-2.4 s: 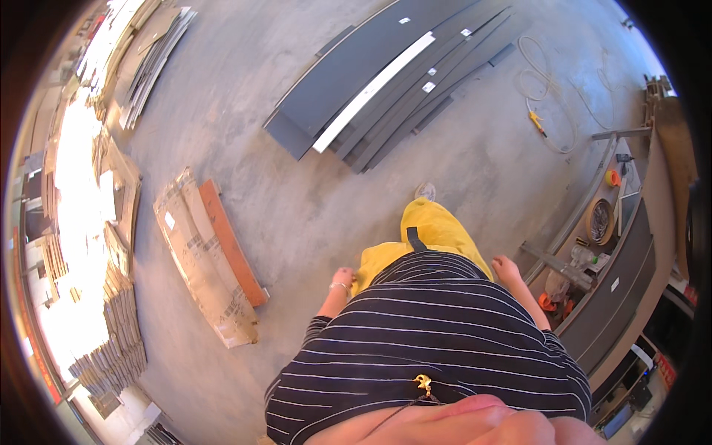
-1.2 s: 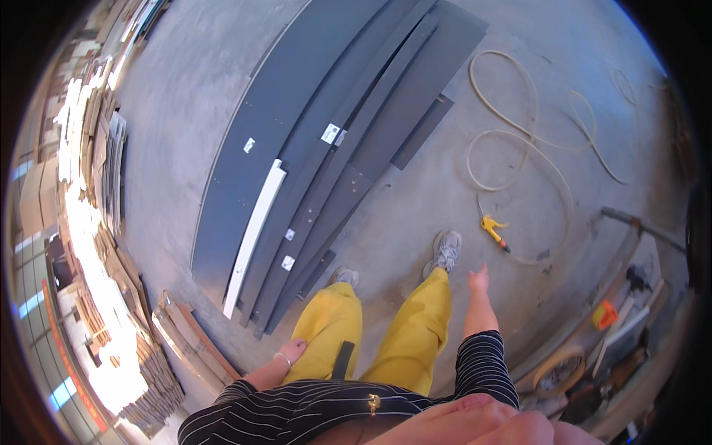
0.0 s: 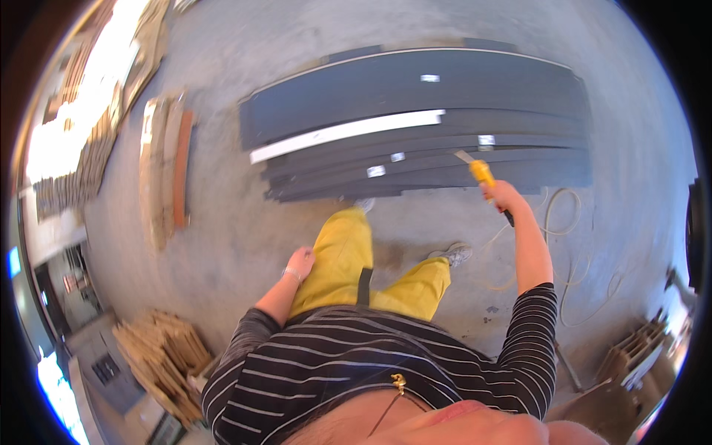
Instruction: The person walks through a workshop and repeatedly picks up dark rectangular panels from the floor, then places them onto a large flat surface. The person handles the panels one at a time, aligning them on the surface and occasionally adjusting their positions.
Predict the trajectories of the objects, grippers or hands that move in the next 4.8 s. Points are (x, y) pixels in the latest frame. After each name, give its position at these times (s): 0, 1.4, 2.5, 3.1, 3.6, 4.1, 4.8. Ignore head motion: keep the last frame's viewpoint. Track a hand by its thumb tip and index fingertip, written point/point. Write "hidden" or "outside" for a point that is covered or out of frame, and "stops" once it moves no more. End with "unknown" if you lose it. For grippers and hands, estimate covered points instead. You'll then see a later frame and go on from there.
yellow air blow gun with hose: (482, 174) (293, 316) (227, 414) (186, 388) (229, 419) (249, 425) (246, 425)
left hand: (312, 256)/(310, 252) (266, 211)/(277, 213) (262, 342)/(266, 338) (264, 290)/(271, 287) (282, 342)/(287, 336) (266, 279)/(268, 274) (275, 334)/(282, 330)
right hand: (483, 186)/(487, 199) (276, 334)/(290, 326) (217, 412)/(218, 407) (180, 388)/(182, 383) (229, 420)/(227, 412) (250, 428)/(248, 420) (241, 425)/(238, 419)

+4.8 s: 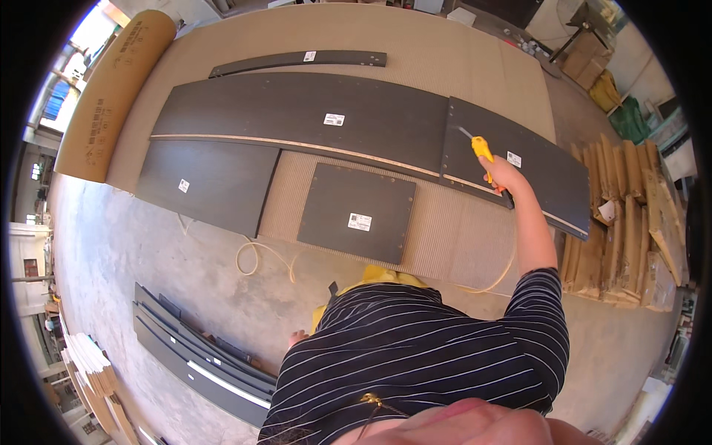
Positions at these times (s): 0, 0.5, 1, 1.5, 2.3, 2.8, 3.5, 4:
yellow air blow gun with hose: (482, 150) (438, 141) (308, 158) (338, 163) (338, 375) (289, 340) (296, 305) (296, 305)
left hand: (302, 322)/(300, 317) (299, 322)/(300, 320) (320, 344)/(321, 342) (335, 366)/(338, 364) (363, 438)/(365, 438) outside outside outside
right hand: (481, 165)/(487, 176) (438, 143)/(444, 154) (300, 173)/(311, 178) (323, 233)/(333, 228) (327, 442)/(324, 431) (282, 387)/(272, 381) (304, 427)/(307, 422) outside

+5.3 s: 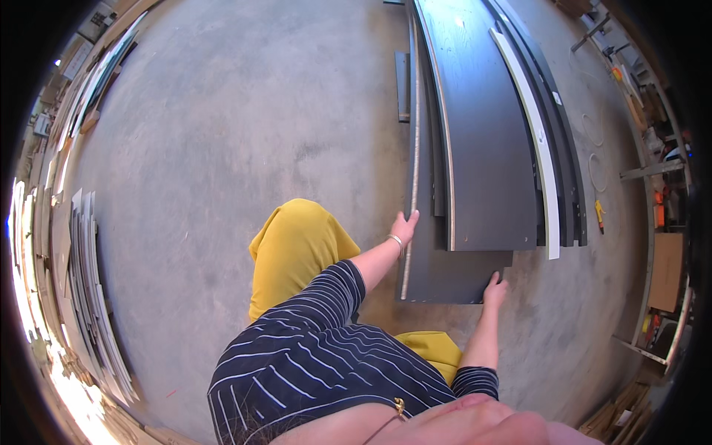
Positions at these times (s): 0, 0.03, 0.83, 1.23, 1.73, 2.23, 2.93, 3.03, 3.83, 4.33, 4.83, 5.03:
wide dark gray panel: (481, 117) (481, 117) (481, 117) (481, 117) (481, 117) (481, 117) (481, 117) (478, 134) (429, 153) (440, 147) (445, 122) (445, 122)
pair of long dark gray panels: (428, 206) (427, 203) (426, 182) (432, 199) (437, 201) (424, 230) (422, 237) (472, 327) stops
left hand: (414, 211)/(406, 213) (410, 206)/(403, 210) (405, 178)/(399, 188) (413, 235)/(406, 243) (418, 176)/(413, 188) (405, 214)/(398, 225) (402, 128)/(384, 121) (420, 139)/(404, 130) (373, 240)/(368, 242) (388, 239)/(380, 241) (408, 200)/(398, 201) (409, 198)/(401, 199)
right hand: (497, 271)/(503, 281) (492, 272)/(498, 283) (486, 285)/(490, 292) (492, 323)/(495, 326) (500, 314)/(497, 319) (494, 343)/(494, 348) (509, 261)/(512, 262) (504, 244)/(505, 251) (448, 325)/(438, 327) (454, 319)/(447, 322) (455, 285)/(457, 293) (451, 287)/(455, 294)

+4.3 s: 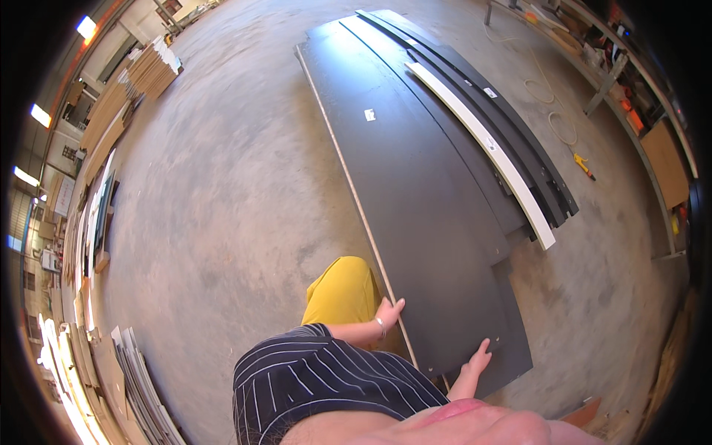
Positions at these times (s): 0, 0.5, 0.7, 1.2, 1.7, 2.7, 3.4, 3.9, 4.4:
wide dark gray panel: (412, 206) (406, 180) (405, 180) (405, 180) (403, 180) (430, 195) (463, 252) (430, 308) (423, 314)
left hand: (403, 299)/(397, 303) (406, 260)/(400, 264) (407, 258)/(401, 261) (407, 258)/(402, 260) (406, 257)/(401, 259) (391, 224)/(396, 230) (358, 168)/(372, 170) (352, 237)/(364, 240) (355, 240)/(365, 240)
right hand: (488, 339)/(484, 343) (477, 310)/(484, 315) (475, 313)/(482, 316) (463, 320)/(472, 317) (456, 322)/(466, 320) (433, 314)/(439, 318) (477, 419)/(475, 421) outside (499, 359)/(498, 363)

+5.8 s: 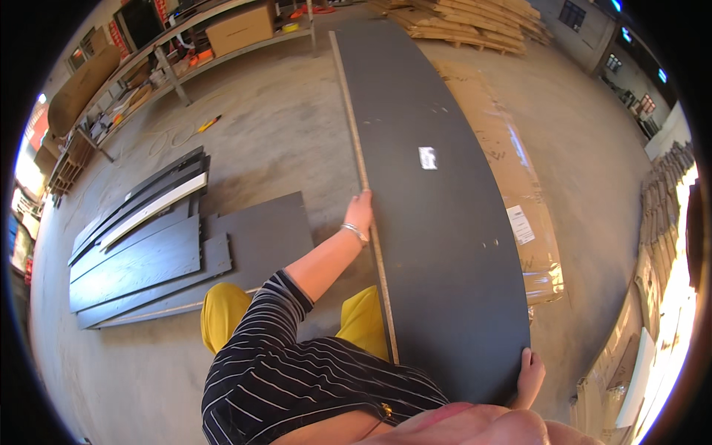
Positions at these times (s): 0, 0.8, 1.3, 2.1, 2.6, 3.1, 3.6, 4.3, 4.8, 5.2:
wide dark gray panel: (439, 200) (533, 190) (198, 174) stops
pair of long dark gray panels: (228, 267) (228, 267) (228, 267) (255, 253) (245, 259) (253, 269) (254, 274) (243, 292) stops
left hand: (367, 191)/(373, 200) (458, 212)/(453, 202) (254, 226)/(255, 225) (210, 273)/(217, 279) (248, 277)/(252, 281) (179, 291)/(185, 312) (181, 298)/(190, 306) (232, 319)/(242, 336) (216, 333)/(230, 332) (186, 340)/(200, 340)
right hand: (528, 349)/(526, 358) (565, 290)/(563, 304) (462, 234)/(467, 220) (331, 241)/(315, 234) (375, 238)/(359, 228) (311, 219)/(314, 200) (294, 219)/(286, 202) (289, 213)/(294, 203) (284, 216)/(295, 209) (287, 216)/(296, 208)

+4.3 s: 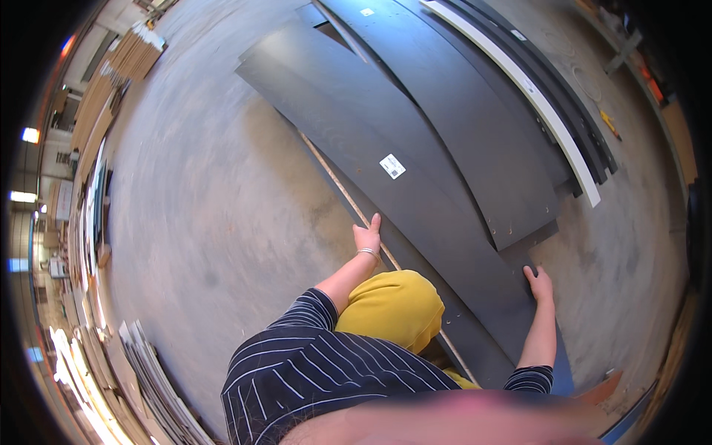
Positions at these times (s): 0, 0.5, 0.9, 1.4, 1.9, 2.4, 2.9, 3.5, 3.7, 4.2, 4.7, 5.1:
pair of long dark gray panels: (414, 200) (412, 202) (406, 191) (395, 205) (410, 275) (509, 427) hidden hidden hidden hidden hidden hidden
left hand: (376, 214)/(358, 222) (350, 193)/(358, 202) (324, 146)/(333, 159) (301, 177)/(312, 188) (242, 241)/(260, 244) (180, 315)/(208, 298) (306, 352)/(382, 294) (659, 139)/(645, 156) unknown
right hand: (525, 270)/(536, 267) (523, 270)/(530, 276) (523, 275)/(531, 280) (526, 276)/(524, 287) (526, 289)/(522, 303) (663, 356)/(655, 367) unknown

